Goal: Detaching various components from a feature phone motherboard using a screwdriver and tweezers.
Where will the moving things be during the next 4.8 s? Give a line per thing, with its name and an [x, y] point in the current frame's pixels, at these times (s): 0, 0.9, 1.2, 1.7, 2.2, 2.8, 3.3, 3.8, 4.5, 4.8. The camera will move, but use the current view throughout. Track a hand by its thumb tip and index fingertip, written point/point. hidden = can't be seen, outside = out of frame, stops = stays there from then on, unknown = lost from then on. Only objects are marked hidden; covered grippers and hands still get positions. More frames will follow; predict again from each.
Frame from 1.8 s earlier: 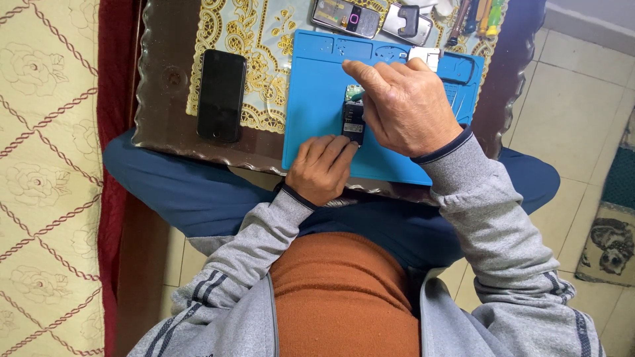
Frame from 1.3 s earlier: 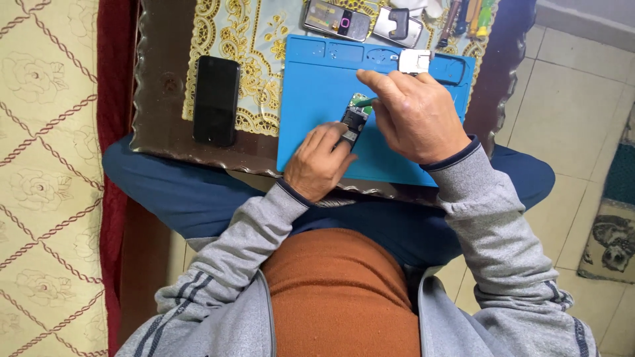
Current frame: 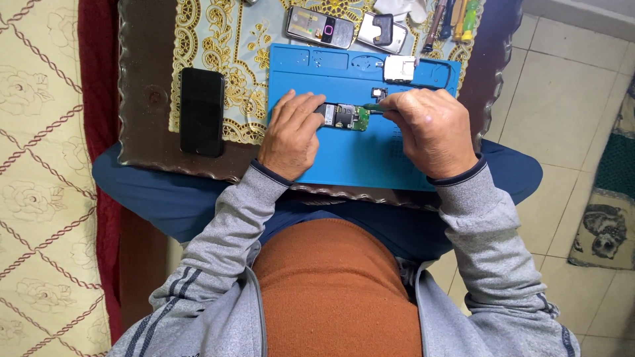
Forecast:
green precision screwdriver: [378, 107] [367, 103] [365, 103] [369, 104] [382, 88] [377, 85] [381, 91] [429, 141] [376, 135] [376, 135]
left hand: [312, 126]/[320, 123] [312, 124]/[318, 123] [309, 125]/[319, 123] [314, 123]/[318, 123] [314, 124]/[319, 122] [329, 90]/[338, 72] [346, 84]/[355, 66] [325, 126]/[329, 103] [309, 123]/[311, 99] [310, 126]/[313, 103]
right hand: [388, 107]/[387, 107] [372, 95]/[368, 89] [372, 96]/[363, 74] [378, 101]/[366, 77] [392, 92]/[384, 75] [386, 97]/[383, 84] [390, 105]/[386, 91] [422, 160]/[416, 142] [453, 266]/[458, 263] [432, 267]/[432, 264]

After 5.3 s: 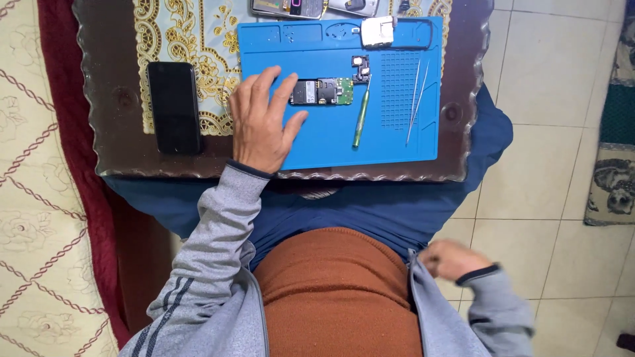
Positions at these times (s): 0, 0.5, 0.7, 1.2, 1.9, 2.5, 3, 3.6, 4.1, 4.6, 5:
green and black phone motherboard: [321, 92] [318, 101] [320, 100] [320, 98] [320, 100] [320, 100] [320, 100] [323, 100] [318, 101] [312, 109] [311, 110]
metal tweezers: [417, 101] [420, 92] [419, 91] [425, 96] [367, 118] [362, 117] [362, 115] [361, 116] [367, 115] [342, 136] [337, 136]
small metal shield plate: [326, 91] [324, 101] [324, 100] [325, 97] [325, 100] [324, 99] [325, 100] [325, 99] [319, 99] [314, 107] [313, 108]
left hand: [306, 108]/[297, 77] [303, 111]/[299, 87] [303, 110]/[299, 86] [306, 106]/[300, 83] [306, 109]/[300, 86] [306, 109]/[300, 87] [306, 109]/[299, 87] [329, 110]/[322, 85] [324, 111]/[313, 82] [318, 133]/[304, 94] [318, 131]/[304, 95]
right hand: [427, 266]/[423, 271] [405, 108]/[426, 100] [413, 114]/[428, 91] [428, 115]/[430, 104] [368, 118]/[367, 114] [366, 117]/[363, 113] [366, 115]/[364, 112] [364, 119]/[362, 114] [370, 120]/[367, 115] [345, 144]/[346, 132] [337, 142]/[339, 130]

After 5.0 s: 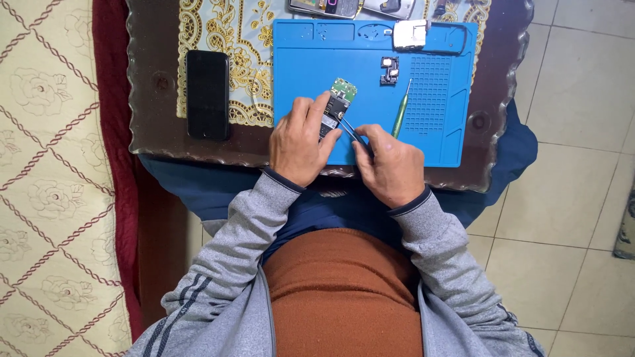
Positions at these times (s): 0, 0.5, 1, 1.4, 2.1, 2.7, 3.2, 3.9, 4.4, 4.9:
metal tweezers: [357, 138] [359, 136] [358, 129] [357, 127] [359, 133] [360, 134] [360, 132] [362, 138] [387, 129] [370, 133]
left hand: [338, 131]/[328, 93] [339, 131]/[326, 94] [340, 132]/[324, 98] [338, 133]/[323, 100] [338, 134]/[324, 100] [340, 130]/[328, 113] [340, 129]/[330, 111] [338, 131]/[327, 115] stops
right hand: [357, 144]/[359, 131] [359, 139]/[355, 128] [365, 137]/[358, 128] [365, 137]/[356, 129] [369, 136]/[356, 133] [362, 137]/[361, 134] [363, 135]/[363, 136] [364, 143]/[364, 140] [389, 132]/[391, 133] [373, 137]/[376, 138]

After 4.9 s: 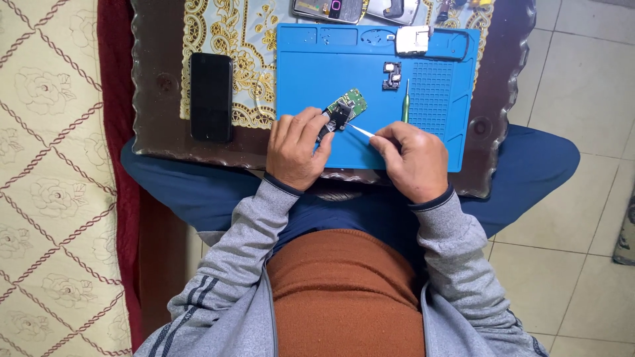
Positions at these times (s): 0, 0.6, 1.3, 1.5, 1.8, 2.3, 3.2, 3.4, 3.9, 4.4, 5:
metal tweezers: [372, 136] [372, 136] [400, 82] [402, 64] [405, 68] [433, 124] [378, 128] [376, 127] [376, 129] [376, 130] [372, 138]
small metal shield plate: [339, 115] [340, 113] [371, 56] [377, 39] stops
left hand: [333, 129]/[327, 116] [331, 129]/[330, 118] [334, 129]/[325, 112] [340, 131]/[323, 99] [338, 127]/[326, 103] [335, 130]/[331, 105] [329, 120]/[332, 114] [329, 120]/[330, 116] [329, 120]/[331, 114] [329, 119]/[332, 114] [328, 122]/[335, 99]
right hand: [376, 140]/[379, 141] [375, 139]/[379, 143] [403, 85]/[409, 91] [413, 66]/[418, 71] [414, 71]/[421, 75] [419, 120]/[428, 113] [381, 135]/[379, 124] [379, 135]/[376, 125] [379, 136]/[377, 126] [379, 136]/[376, 126] [372, 143]/[369, 127]

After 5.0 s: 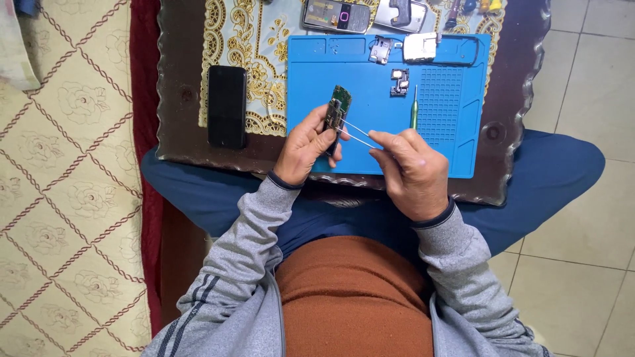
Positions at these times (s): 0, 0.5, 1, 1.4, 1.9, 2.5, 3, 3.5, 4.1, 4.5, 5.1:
green and black phone motherboard: [334, 120] [333, 120] [333, 120] [334, 120] [334, 119] [338, 126] [344, 133] [349, 135] [342, 145] [341, 145] [347, 148]
metal tweezers: [373, 143] [367, 139] [365, 139] [368, 136] [373, 137] [377, 141] [386, 142] [387, 147] [379, 160] [378, 159] [382, 164]
left hand: [332, 129]/[340, 107] [328, 127]/[338, 100] [327, 125]/[340, 102] [327, 122]/[341, 107] [329, 126]/[338, 109] [339, 136]/[334, 116] [347, 143]/[344, 124] [348, 146]/[346, 124] [349, 147]/[349, 139] [350, 144]/[348, 139] [348, 141]/[348, 137]
right hand: [373, 148]/[370, 133] [368, 145]/[365, 129] [366, 144]/[365, 130] [370, 142]/[367, 129] [375, 140]/[369, 132] [380, 146]/[375, 135] [388, 146]/[385, 134] [392, 151]/[388, 141] [392, 163]/[383, 154] [392, 162]/[384, 154] [393, 168]/[386, 158]

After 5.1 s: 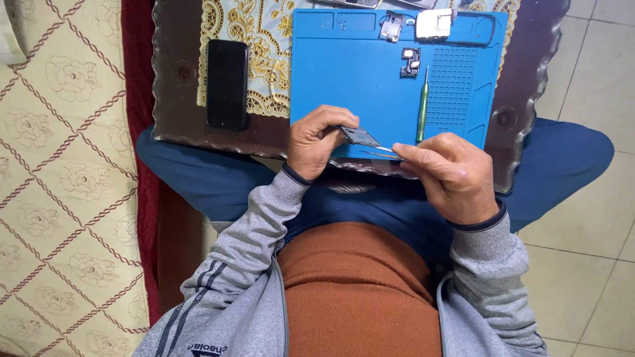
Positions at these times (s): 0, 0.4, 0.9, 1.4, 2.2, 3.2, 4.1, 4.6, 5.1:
green and black phone motherboard: [355, 136] [357, 136] [357, 132] [333, 96] [344, 111] [332, 97] [336, 113] stops
metal tweezers: [394, 155] [394, 155] [405, 152] [404, 139] [372, 127] [386, 129] [377, 130] [376, 131] [371, 133]
left hand: [357, 129]/[357, 124] [357, 127]/[358, 122] [355, 128]/[355, 123] [335, 108]/[331, 106] [355, 123]/[347, 122] [329, 111]/[320, 98] [333, 124]/[322, 112] [332, 124]/[328, 112] [323, 116]/[331, 112]
right hand: [405, 159]/[398, 148] [405, 159]/[398, 149] [413, 157]/[409, 145] [407, 147]/[405, 134] [362, 139]/[364, 139] [387, 135]/[382, 123] [381, 133]/[377, 123] [382, 133]/[378, 126] [377, 135]/[374, 129]

